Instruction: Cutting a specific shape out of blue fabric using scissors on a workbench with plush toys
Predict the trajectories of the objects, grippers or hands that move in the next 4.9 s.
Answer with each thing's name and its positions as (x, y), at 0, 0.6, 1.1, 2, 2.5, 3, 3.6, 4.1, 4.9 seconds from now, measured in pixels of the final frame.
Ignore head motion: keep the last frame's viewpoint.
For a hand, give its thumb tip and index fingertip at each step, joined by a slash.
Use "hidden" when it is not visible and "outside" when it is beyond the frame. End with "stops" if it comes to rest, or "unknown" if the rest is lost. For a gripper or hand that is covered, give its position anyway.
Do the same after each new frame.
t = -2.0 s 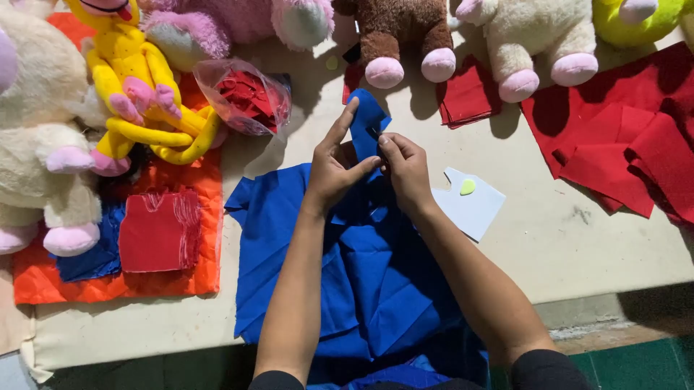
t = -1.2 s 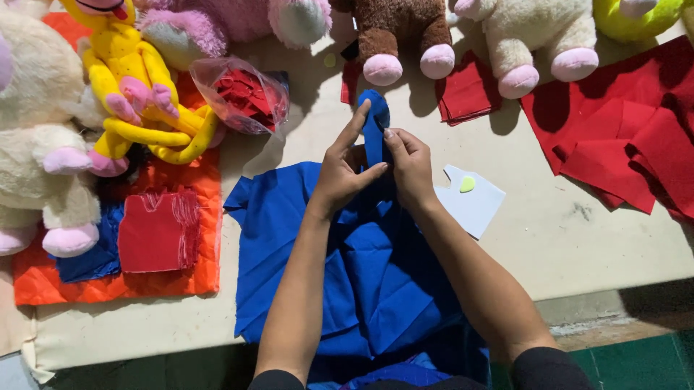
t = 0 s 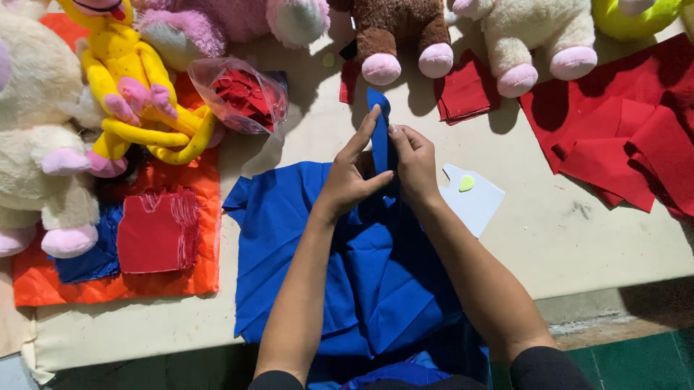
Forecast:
small black thread snips: (390, 132) (402, 117) (400, 126) (366, 155) (386, 156) (369, 154) (383, 133) (403, 119) (394, 118)
blue fabric strip: hidden hidden hidden (351, 126) (370, 125) (363, 128) (340, 134) (351, 132) (361, 141)
left hand: (395, 176)/(378, 108) (374, 176)/(361, 104) (362, 137)/(361, 117) (344, 130)/(337, 105) (361, 140)/(367, 122) (368, 137)/(367, 115) (320, 126)/(302, 114) (320, 128)/(318, 119) (355, 136)/(362, 114)
right hand: (393, 124)/(379, 135) (378, 132)/(380, 118) (385, 127)/(385, 122) (358, 148)/(365, 129) (379, 144)/(374, 139) (371, 154)/(365, 130) (361, 149)/(365, 145) (384, 132)/(386, 131) (398, 118)/(381, 127)

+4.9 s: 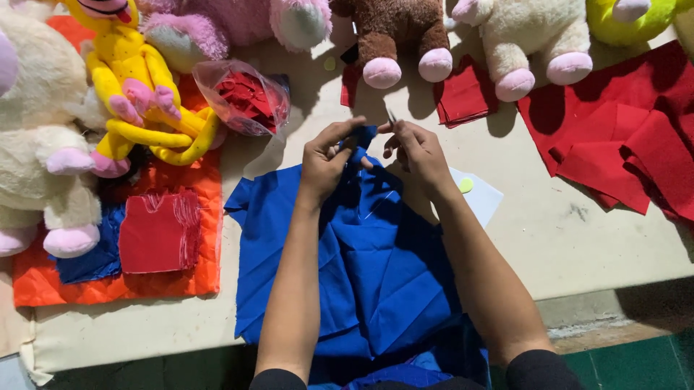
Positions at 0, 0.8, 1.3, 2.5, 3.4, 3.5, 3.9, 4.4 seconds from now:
small black thread snips: (394, 121) (395, 125) (395, 123) (382, 142) stops
left hand: (355, 139)/(363, 116) (363, 145)/(362, 115) (373, 165)/(378, 150) (361, 142)/(363, 122) (351, 135)/(355, 123) (352, 139)/(357, 130) (362, 148)/(368, 129) (368, 152)/(371, 131)
right hand: (398, 120)/(381, 130) (378, 134)/(381, 138) (376, 133)/(380, 136) (386, 137)/(380, 146) (379, 140)/(377, 155) (380, 139)/(376, 154) (384, 141)/(379, 151) (384, 145)/(381, 157)

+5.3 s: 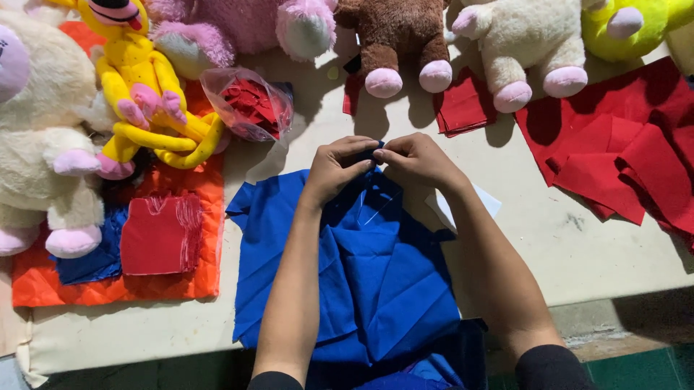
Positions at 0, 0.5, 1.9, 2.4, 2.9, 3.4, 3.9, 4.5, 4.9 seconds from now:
small black thread snips: (377, 159) hidden hidden (386, 127) (412, 115) (399, 122) (391, 125) (384, 150) (384, 153)
blue fabric strip: (371, 155) (374, 156) (343, 147) (363, 151) (376, 137) (372, 142) (370, 149) (362, 144) (371, 153)
left hand: (377, 166)/(379, 143) (380, 171)/(381, 143) (348, 140)/(321, 106) (372, 154)/(343, 105) (368, 154)/(357, 120) (372, 150)/(366, 122) (370, 160)/(383, 145) (365, 149)/(370, 132) (375, 162)/(382, 138)
right hand: (378, 152)/(376, 165) (378, 156)/(379, 165) (329, 91)/(330, 78) (367, 147)/(373, 149) (392, 120)/(391, 125) (383, 131)/(383, 129) (379, 140)/(377, 137) (390, 145)/(387, 162) (387, 150)/(385, 168)

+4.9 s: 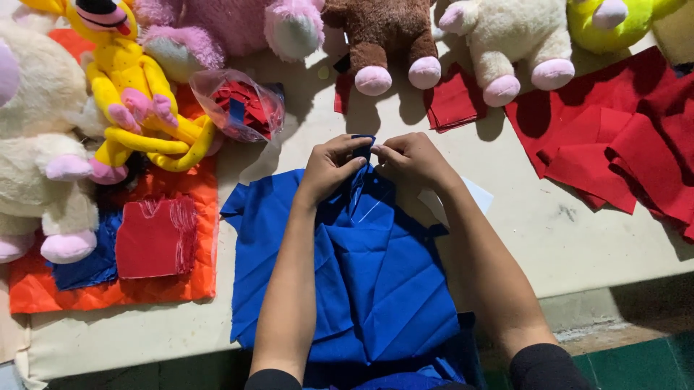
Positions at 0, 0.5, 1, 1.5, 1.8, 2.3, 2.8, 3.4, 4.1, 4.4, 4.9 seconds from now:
small black thread snips: (374, 151) (374, 151) (373, 150) (370, 150) (372, 151) (367, 155) (366, 152) (386, 130) (270, 88) (376, 101) (376, 126)
blue fabric strip: (361, 151) (361, 152) (360, 149) (358, 152) (361, 151) (361, 154) (359, 151) (355, 163) (348, 149) (346, 144) (356, 149)
small blue fabric cutout: hidden hidden hidden hidden hidden hidden hidden (362, 144) (229, 109) stops
left hand: (366, 160)/(371, 136) (368, 164)/(370, 137) (368, 166)/(369, 138) (367, 167)/(368, 139) (368, 168)/(369, 139) (370, 170)/(372, 138) (369, 169)/(368, 135) (367, 169)/(366, 130) (337, 157)/(336, 136) (349, 140)/(327, 107) (364, 151)/(337, 106)
right hand: (377, 147)/(376, 165) (376, 149)/(376, 166) (375, 150)/(378, 165) (369, 151)/(373, 165) (370, 152)/(374, 167) (366, 152)/(374, 168) (371, 151)/(376, 166) (371, 142)/(370, 131) (247, 92)/(242, 77) (363, 113)/(360, 114) (357, 143)/(363, 144)

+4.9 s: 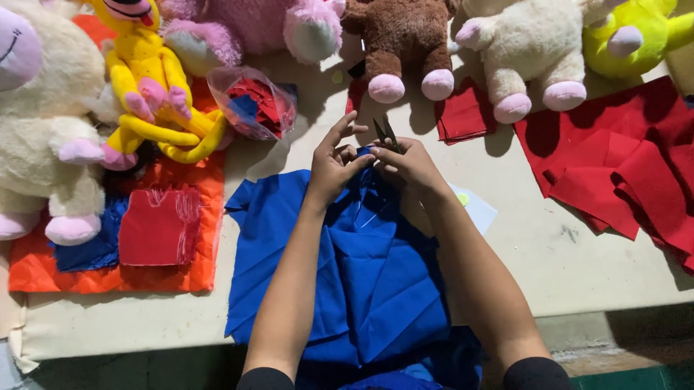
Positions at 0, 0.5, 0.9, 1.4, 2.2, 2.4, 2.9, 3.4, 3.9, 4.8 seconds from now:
small black thread snips: (387, 134) (393, 133) (391, 133) (387, 151) (382, 158) (380, 160) (382, 160) (380, 161) (379, 161) (386, 154)
left hand: (373, 158)/(350, 111) (373, 164)/(375, 154) (368, 165)/(382, 154) (368, 160)/(373, 134) (375, 172)/(382, 143) (376, 174)/(382, 143) (378, 174)/(383, 142) (379, 172)/(383, 136) (378, 174)/(383, 138) (372, 169)/(371, 128)
right hand: (367, 149)/(373, 151) (378, 143)/(376, 141) (378, 144)/(378, 146) (395, 147)/(389, 161) (380, 160)/(380, 175) (380, 162)/(381, 174) (382, 162)/(383, 175) (384, 159)/(384, 175) (380, 160)/(381, 175) (391, 156)/(389, 172)

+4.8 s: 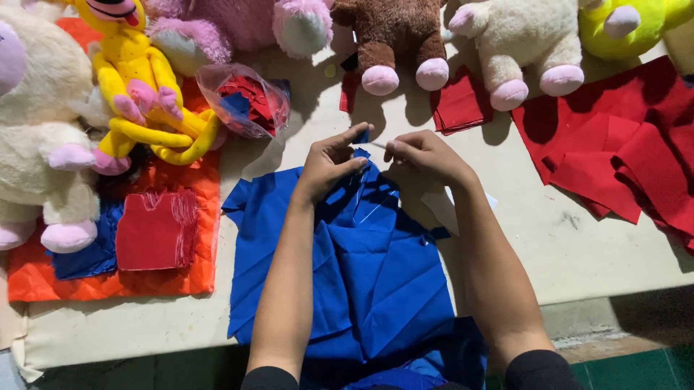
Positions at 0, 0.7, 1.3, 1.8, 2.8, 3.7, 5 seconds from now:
small black thread snips: (383, 146) (326, 105) (392, 114) (385, 124) (389, 126) (391, 120) (371, 149)
blue fabric strip: (361, 155) (357, 146) (353, 139) (365, 139) (367, 140) (373, 143) (365, 142)
small blue fabric cutout: (361, 136) (303, 103) (238, 103) stops
left hand: (368, 162)/(366, 121) (364, 155)/(358, 129) (355, 133)/(344, 116) (360, 137)/(350, 118) (371, 149)/(368, 136) (368, 153)/(376, 143) (369, 155)/(373, 134)
right hand: (387, 147)/(387, 165) (313, 115)/(309, 95) (378, 123)/(376, 121) (371, 139)/(370, 133) (374, 136)/(373, 129) (382, 134)/(381, 144) (376, 147)/(374, 159)

